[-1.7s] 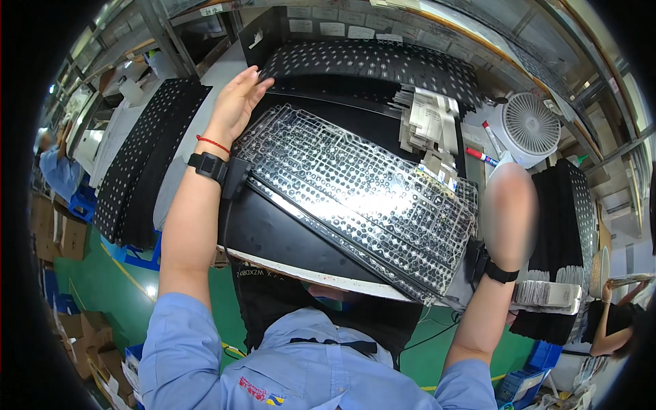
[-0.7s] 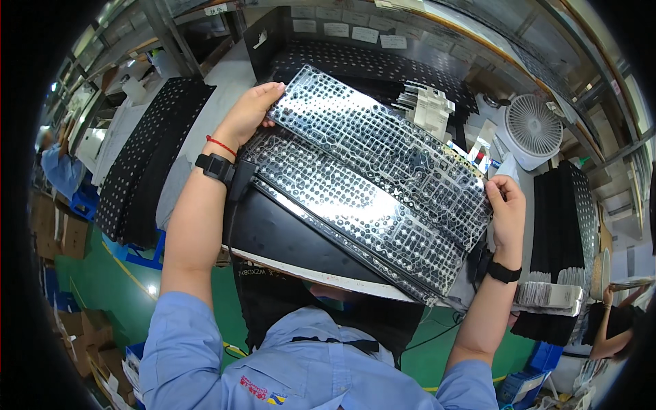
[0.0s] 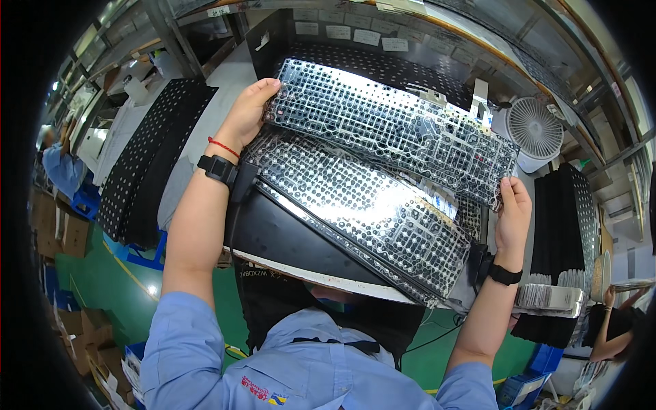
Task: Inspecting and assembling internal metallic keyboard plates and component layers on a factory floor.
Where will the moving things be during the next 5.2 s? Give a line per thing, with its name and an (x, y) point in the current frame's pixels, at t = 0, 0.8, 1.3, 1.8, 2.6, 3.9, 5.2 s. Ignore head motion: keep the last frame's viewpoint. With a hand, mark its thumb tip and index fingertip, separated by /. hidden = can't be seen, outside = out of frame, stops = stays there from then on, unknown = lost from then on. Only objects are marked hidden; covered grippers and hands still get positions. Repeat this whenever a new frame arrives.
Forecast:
black-backed shiny keyboard sheet: (395, 124) (393, 131) (399, 116) (380, 63) stops
black-backed shiny keyboard sheet: (357, 198) (357, 198) (357, 198) (357, 195) (367, 188) (375, 156) (405, 115)
left hand: (278, 82)/(284, 86) (271, 74)/(282, 73) (273, 82)/(279, 80) (260, 77)/(268, 73) (270, 82)/(280, 80) (281, 85)/(289, 88) (270, 79)/(279, 87)
right hand: (506, 178)/(498, 181) (519, 182)/(515, 179) (508, 182)/(509, 175) (451, 240)/(460, 206) (469, 204)/(469, 196) (481, 188)/(480, 186) (517, 180)/(507, 180)

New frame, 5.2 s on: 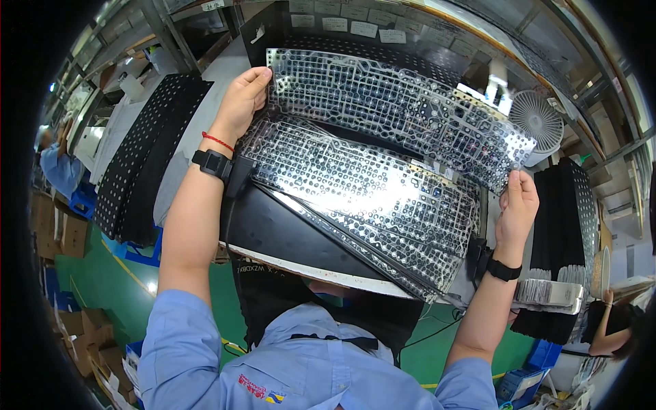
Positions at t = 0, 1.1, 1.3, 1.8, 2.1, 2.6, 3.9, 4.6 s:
black-backed shiny keyboard sheet: (402, 106) (378, 55) (378, 55) (378, 55) (378, 55) (378, 55) (378, 55) hidden
black-backed shiny keyboard sheet: (364, 187) (364, 187) (364, 187) (383, 147) (384, 136) (388, 124) (394, 113) (376, 55)
left hand: (264, 71)/(273, 79) (255, 68)/(265, 64) (259, 71)/(268, 67) (280, 80)/(292, 87) (277, 78)/(285, 85) (272, 75)/(280, 81) (269, 75)/(275, 74) (263, 73)/(273, 70)
right hand: (517, 173)/(507, 173) (483, 179)/(485, 172) (467, 194)/(468, 188) (497, 174)/(493, 174) (502, 170)/(496, 168) (508, 171)/(498, 175) (509, 175)/(513, 165) (450, 231)/(459, 214)

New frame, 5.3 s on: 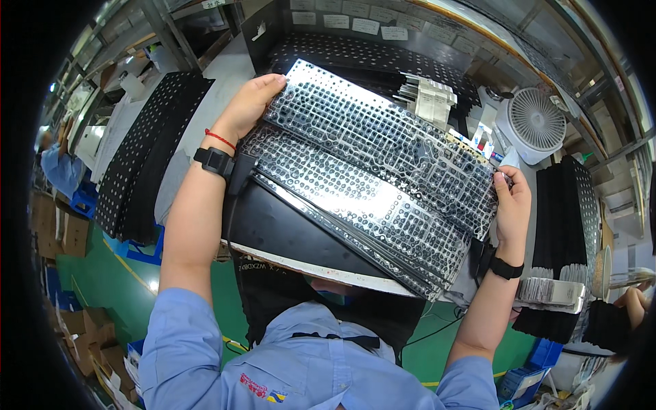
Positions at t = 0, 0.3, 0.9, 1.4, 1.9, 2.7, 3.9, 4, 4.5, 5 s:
black-backed shiny keyboard sheet: (384, 143) (393, 121) (399, 120) (394, 120) (398, 102) (378, 52) stops
black-backed shiny keyboard sheet: (357, 196) (357, 196) (357, 196) (357, 196) (357, 196) (358, 186) (389, 109) (389, 109) (405, 102) (396, 123)
left hand: (282, 78)/(293, 85) (278, 76)/(285, 82) (274, 74)/(281, 81) (272, 68)/(284, 67) (267, 71)/(275, 69) (257, 65)/(272, 67) (269, 72)/(277, 78) (269, 71)/(279, 77) (260, 65)/(274, 73) (279, 81)/(286, 73)
right hand: (497, 174)/(496, 170) (504, 168)/(498, 169) (514, 171)/(506, 172) (516, 175)/(514, 171) (514, 174)/(513, 167) (461, 208)/(466, 202) (503, 171)/(500, 167) (502, 171)/(498, 169) (520, 169)/(515, 167) (506, 173)/(514, 159)

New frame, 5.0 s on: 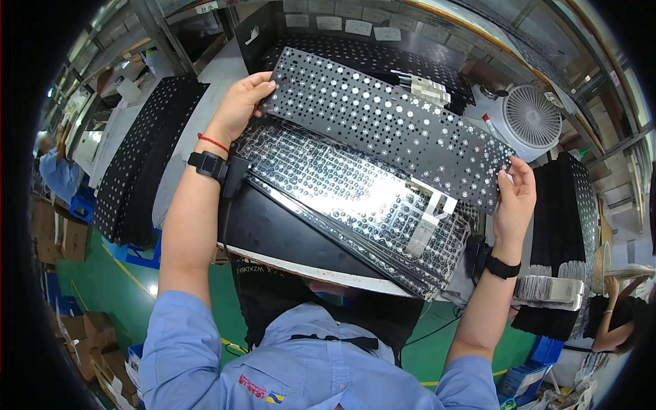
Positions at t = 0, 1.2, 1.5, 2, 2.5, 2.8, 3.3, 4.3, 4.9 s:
black-backed shiny keyboard sheet: (390, 123) (372, 54) (372, 54) (372, 54) (372, 54) (372, 54) (372, 54) (372, 54) hidden
black-backed shiny keyboard sheet: (351, 190) (361, 180) (369, 164) (372, 145) (375, 144) (382, 126) (383, 129) (394, 115) (371, 59)
left hand: (273, 83)/(280, 75) (259, 75)/(269, 72) (274, 85)/(282, 82) (274, 85)/(283, 92) (274, 78)/(281, 84) (267, 75)/(274, 81) (269, 76)/(277, 81) (264, 70)/(275, 70) (250, 70)/(260, 68)
right hand: (502, 171)/(510, 157) (461, 198)/(463, 193) (475, 182)/(475, 178) (480, 177)/(478, 173) (490, 170)/(486, 167) (499, 169)/(491, 173) (502, 168)/(493, 174) (509, 171)/(509, 163) (507, 168)/(505, 158)

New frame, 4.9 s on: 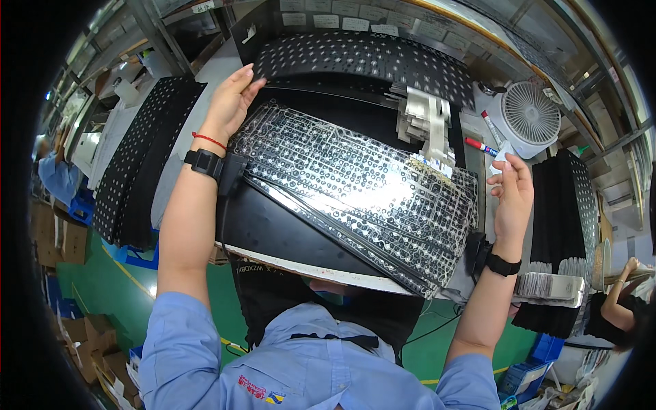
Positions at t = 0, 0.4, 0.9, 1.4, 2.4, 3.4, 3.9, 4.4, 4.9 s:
black-backed shiny keyboard sheet: (358, 177) (358, 178) (366, 174) (378, 144) (394, 107) (384, 79) (369, 51) stops
black-backed shiny keyboard sheet: hidden hidden hidden hidden (351, 188) (351, 188) (350, 186) (362, 176) (373, 141)
left hand: (247, 69)/(257, 67) (250, 70)/(261, 67) (255, 72)/(266, 71) (275, 82)/(284, 88) (262, 75)/(268, 82) (250, 72)/(260, 70) (251, 70)/(261, 67) (261, 75)/(271, 74) (270, 76)/(282, 83)
right hand: (506, 165)/(504, 155) (460, 199)/(465, 182) (478, 178)/(477, 171) (492, 169)/(492, 164) (516, 165)/(506, 166) (508, 165)/(507, 158) (450, 218)/(458, 202) (471, 185)/(471, 182) (489, 171)/(485, 173)

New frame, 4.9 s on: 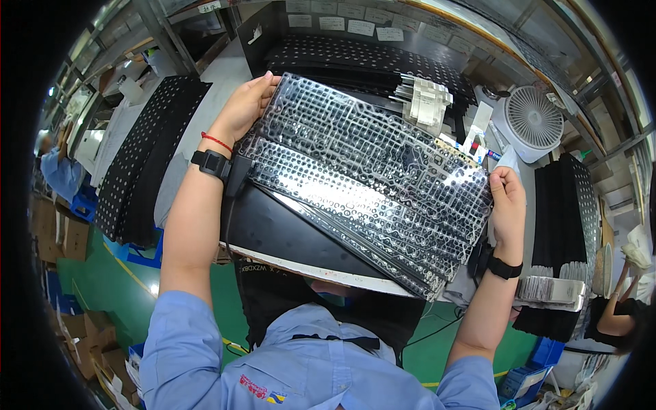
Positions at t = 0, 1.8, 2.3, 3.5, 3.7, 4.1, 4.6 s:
black-backed shiny keyboard sheet: (377, 143) (393, 119) (374, 53) stops
black-backed shiny keyboard sheet: (359, 197) (359, 197) (359, 197) (387, 118) (389, 118) (398, 105) (393, 124)
left hand: (275, 78)/(287, 84) (273, 82)/(280, 82) (250, 68)/(262, 66) (271, 77)/(279, 82) (271, 75)/(279, 80) (259, 71)/(270, 78) (274, 81)/(281, 77)
right hand: (492, 174)/(488, 176) (506, 172)/(510, 159) (489, 175)/(488, 171) (504, 167)/(498, 167) (506, 168)/(499, 172) (525, 169)/(510, 169) (504, 171)/(507, 166)

